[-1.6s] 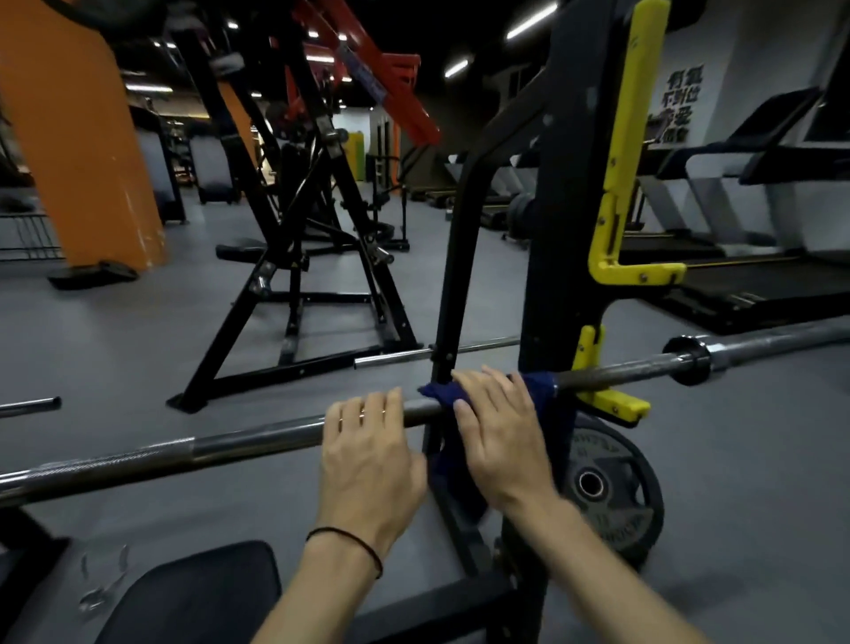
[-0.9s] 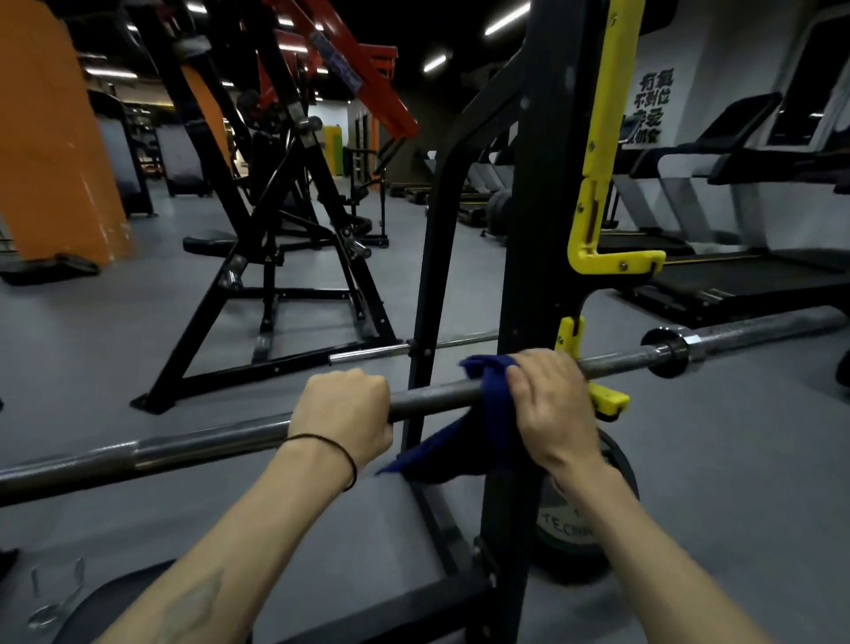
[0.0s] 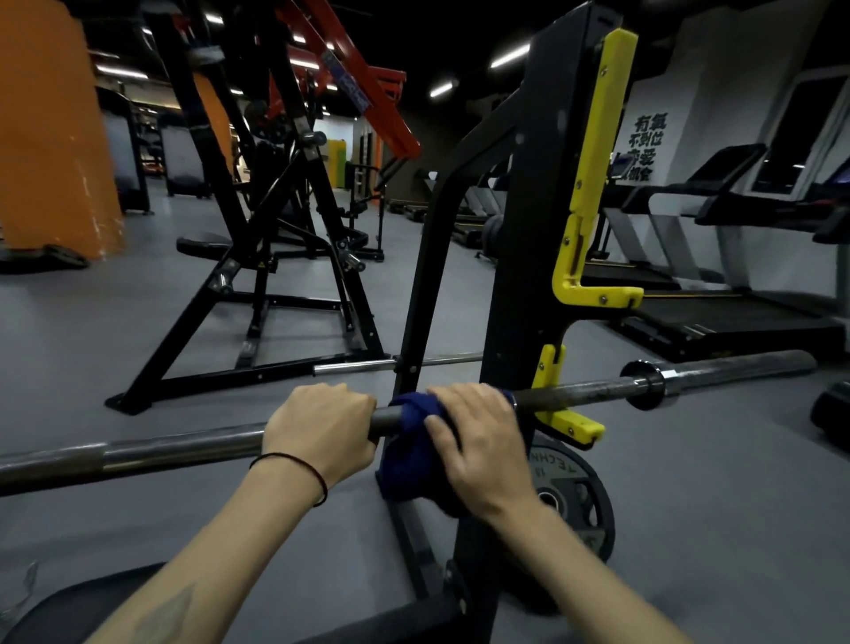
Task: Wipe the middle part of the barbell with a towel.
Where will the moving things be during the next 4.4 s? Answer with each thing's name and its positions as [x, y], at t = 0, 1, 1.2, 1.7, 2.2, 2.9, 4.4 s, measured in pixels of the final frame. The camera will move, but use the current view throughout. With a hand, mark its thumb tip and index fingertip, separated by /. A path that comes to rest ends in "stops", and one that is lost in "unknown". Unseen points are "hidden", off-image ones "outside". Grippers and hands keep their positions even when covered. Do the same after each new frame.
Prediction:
dark blue towel: [414, 454] [457, 450] [536, 433] [452, 416] [519, 418] [469, 428] [488, 430]
steel barbell: [392, 420] [420, 417] [420, 418] [412, 418] [418, 416] [428, 416] [410, 417]
left hand: [376, 415]/[361, 419] [380, 413]/[365, 416] [378, 429]/[371, 421] [423, 427]/[372, 417] [404, 407]/[386, 411] [406, 387]/[373, 387] [401, 381]/[381, 407]
right hand: [436, 407]/[433, 395] [495, 389]/[486, 389] [477, 383]/[459, 396] [475, 392]/[474, 379] [460, 394]/[455, 382] [516, 395]/[526, 369] [402, 433]/[439, 389]

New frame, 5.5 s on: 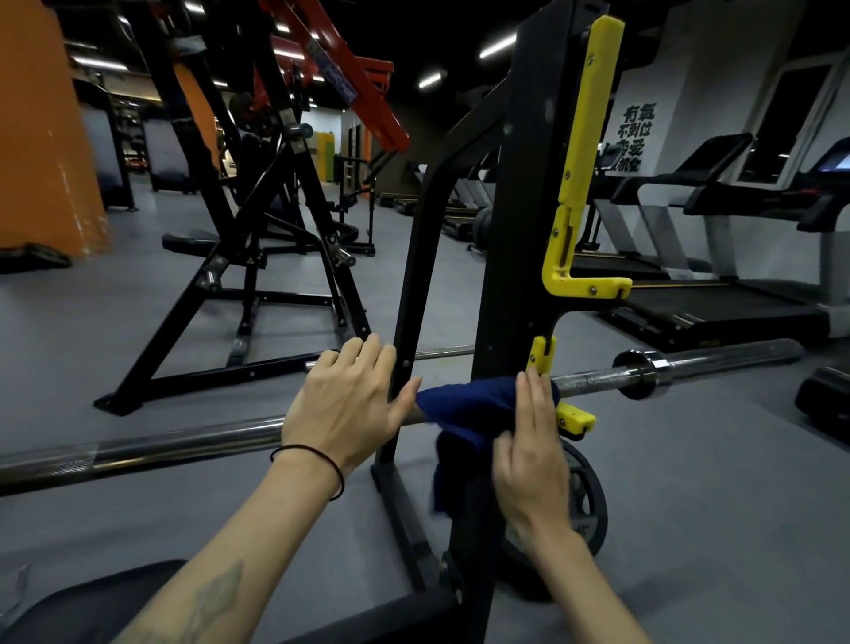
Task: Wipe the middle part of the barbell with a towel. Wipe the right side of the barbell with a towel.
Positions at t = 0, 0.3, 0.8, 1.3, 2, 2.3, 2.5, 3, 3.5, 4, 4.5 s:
dark blue towel: [469, 422] [436, 422] [441, 429] [461, 416] [489, 411] [426, 448] [445, 422] [582, 444] [719, 383] [569, 371] [597, 385]
steel barbell: [414, 409] [405, 408] [406, 406] [411, 408] [407, 406] [405, 408] [400, 408] [424, 408] [443, 408] [447, 405] [450, 403]
left hand: [409, 376]/[377, 364] [410, 378]/[376, 367] [409, 377]/[376, 365] [409, 378]/[374, 363] [407, 376]/[377, 360] [407, 377]/[376, 360] [405, 378]/[372, 361] [408, 379]/[373, 357] [507, 378]/[473, 359] [512, 371]/[472, 353] [513, 372]/[471, 360]
right hand: [508, 431]/[528, 373] [447, 461]/[458, 385] [474, 432]/[493, 372] [504, 401]/[529, 365] [419, 429]/[432, 382] [455, 411]/[451, 380] [472, 415]/[467, 388] [665, 446]/[639, 443] [770, 304]/[750, 293] [577, 374]/[560, 365] [604, 367]/[594, 354]

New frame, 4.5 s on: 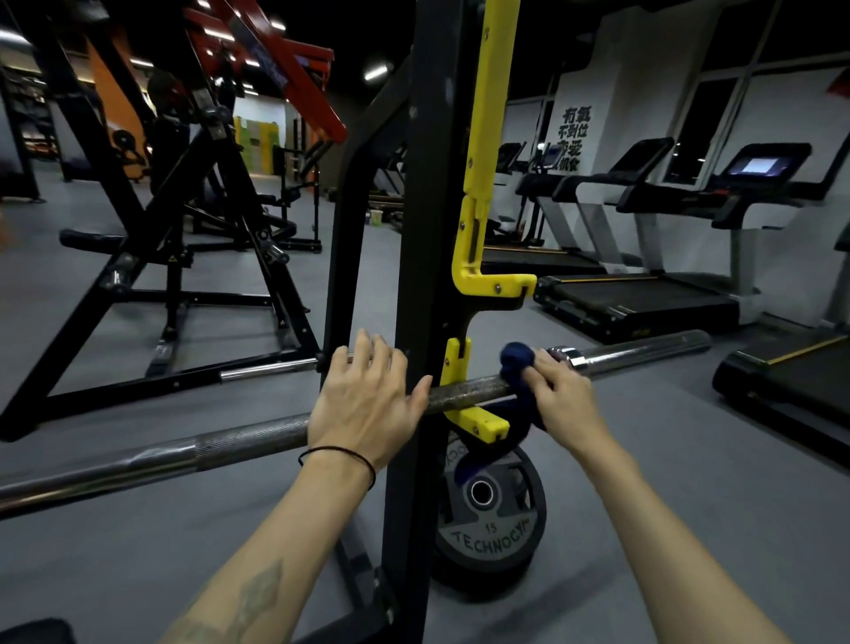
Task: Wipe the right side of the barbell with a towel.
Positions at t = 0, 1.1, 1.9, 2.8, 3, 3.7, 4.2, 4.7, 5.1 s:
dark blue towel: [517, 385] [492, 366] [479, 380] [472, 381] [522, 389] [502, 397] [509, 390] [479, 383] [481, 384]
left hand: [422, 377]/[382, 365] [435, 424]/[412, 417] [450, 404]/[424, 354] [441, 381]/[428, 383] [451, 371]/[427, 408] [450, 366]/[411, 333] [450, 367]/[412, 330] [447, 363]/[414, 351] [462, 383]/[421, 402]
right hand: [523, 366]/[514, 352] [504, 366]/[487, 360] [493, 389]/[488, 359] [488, 400]/[478, 361] [539, 364]/[530, 348] [523, 384]/[515, 351] [523, 376]/[523, 348] [499, 388]/[487, 360] [501, 404]/[495, 365]

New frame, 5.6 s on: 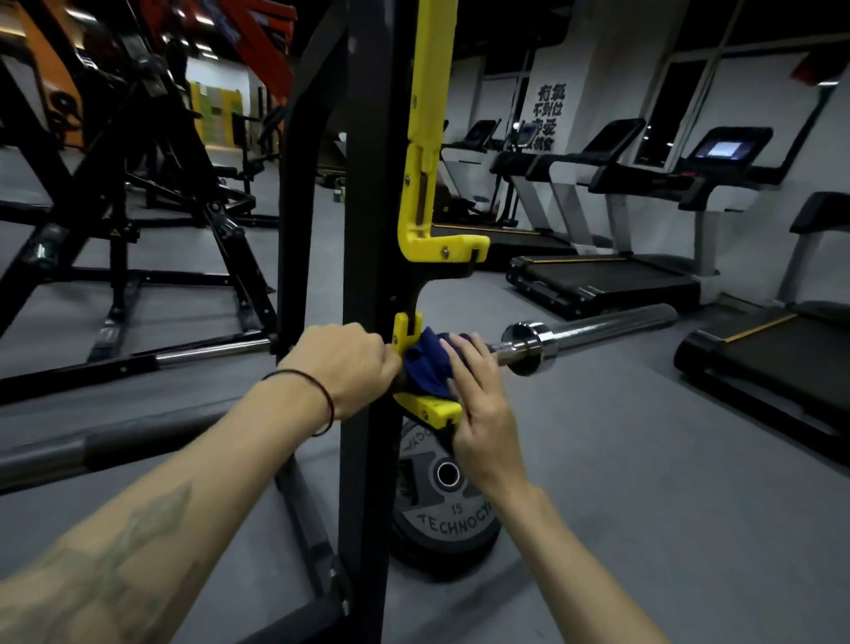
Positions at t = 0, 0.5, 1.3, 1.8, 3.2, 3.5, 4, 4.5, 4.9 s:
dark blue towel: [429, 367] [460, 362] [455, 354] [436, 361] [462, 360] [482, 365] [442, 363] [451, 360] [479, 377]
left hand: [392, 341]/[364, 366] [383, 356]/[342, 358] [398, 370]/[346, 360] [346, 390]/[348, 384] [399, 385]/[366, 338] [401, 383]/[359, 376] [420, 369]/[365, 374] [417, 362]/[366, 365] [416, 360]/[362, 363]
right hand: [450, 379]/[443, 342] [490, 362]/[487, 328] [465, 360]/[467, 329] [453, 375]/[446, 339] [466, 367]/[469, 332] [497, 358]/[497, 324] [452, 392]/[461, 344] [477, 377]/[474, 335] [499, 376]/[504, 334]

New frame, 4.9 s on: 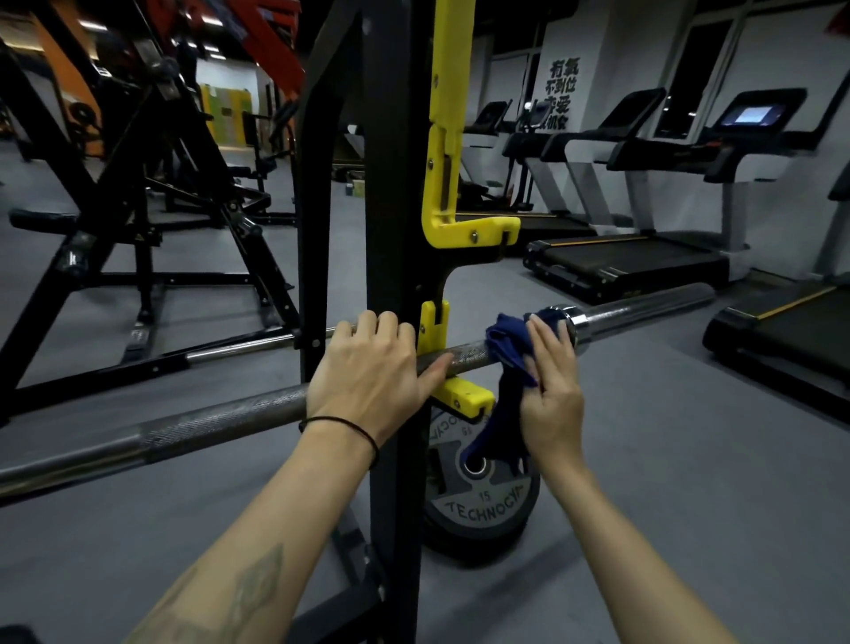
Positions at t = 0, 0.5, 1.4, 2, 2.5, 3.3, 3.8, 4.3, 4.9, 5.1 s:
dark blue towel: [509, 365] [469, 354] [511, 342] [630, 250] [643, 308] [664, 318] [629, 301] [602, 304] [643, 311] [646, 310]
steel barbell: [335, 390] [336, 391] [372, 367] [405, 352] [475, 341] [495, 323] [484, 329] [482, 334] [472, 341] [475, 343]
left hand: [446, 351]/[391, 355] [446, 349]/[394, 354] [496, 357]/[459, 330] [561, 312]/[519, 299] [573, 309]/[537, 303] [552, 277]/[553, 303] [553, 285]/[552, 310] [549, 283]/[549, 310] [567, 296]/[549, 303] [564, 296]/[538, 306]
right hand: [529, 364]/[533, 321] [479, 382]/[476, 335] [537, 317]/[519, 315] [634, 223]/[614, 218] [593, 307]/[574, 296] [607, 296]/[587, 292] [575, 297]/[544, 310] [600, 306]/[570, 303] [633, 306]/[623, 290] [618, 345]/[585, 303]

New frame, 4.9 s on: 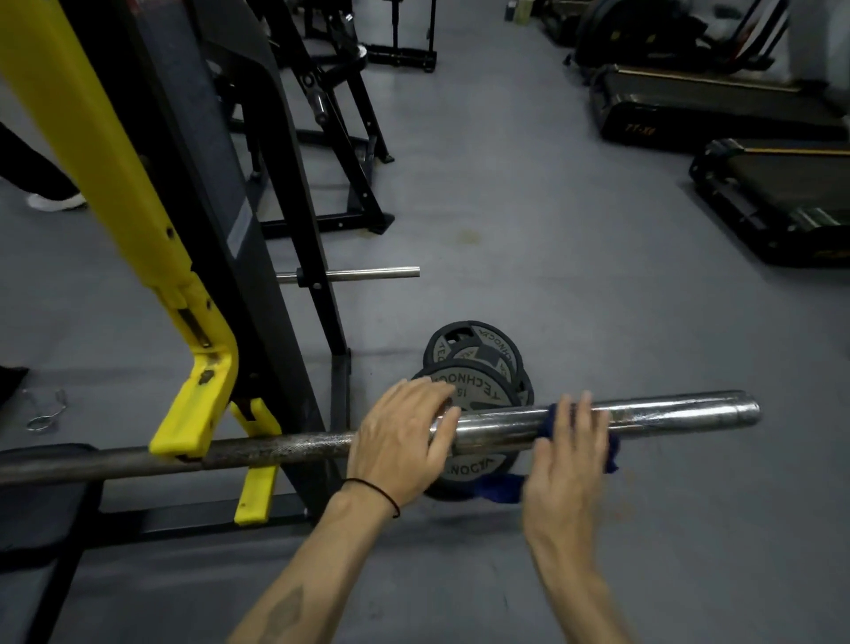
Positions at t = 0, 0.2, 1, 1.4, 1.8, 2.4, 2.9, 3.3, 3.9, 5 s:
dark blue towel: [564, 445] [555, 453] [501, 429] [545, 448] [505, 431] [564, 426] [574, 447] [539, 448] [521, 435] [546, 442]
left hand: [449, 408]/[448, 393] [448, 404]/[442, 386] [425, 368]/[423, 399] [447, 402]/[445, 395] [446, 400]/[444, 395] [440, 376]/[433, 416] [447, 404]/[443, 407] [442, 401]/[440, 409] [427, 373]/[423, 412] [439, 397]/[434, 420]
right hand: [547, 437]/[571, 397] [491, 479]/[481, 414] [508, 455]/[503, 390] [515, 443]/[513, 388] [505, 442]/[503, 391] [565, 410]/[581, 387] [491, 429]/[513, 384] [468, 441]/[486, 389] [528, 442]/[527, 388] [464, 451]/[472, 397]

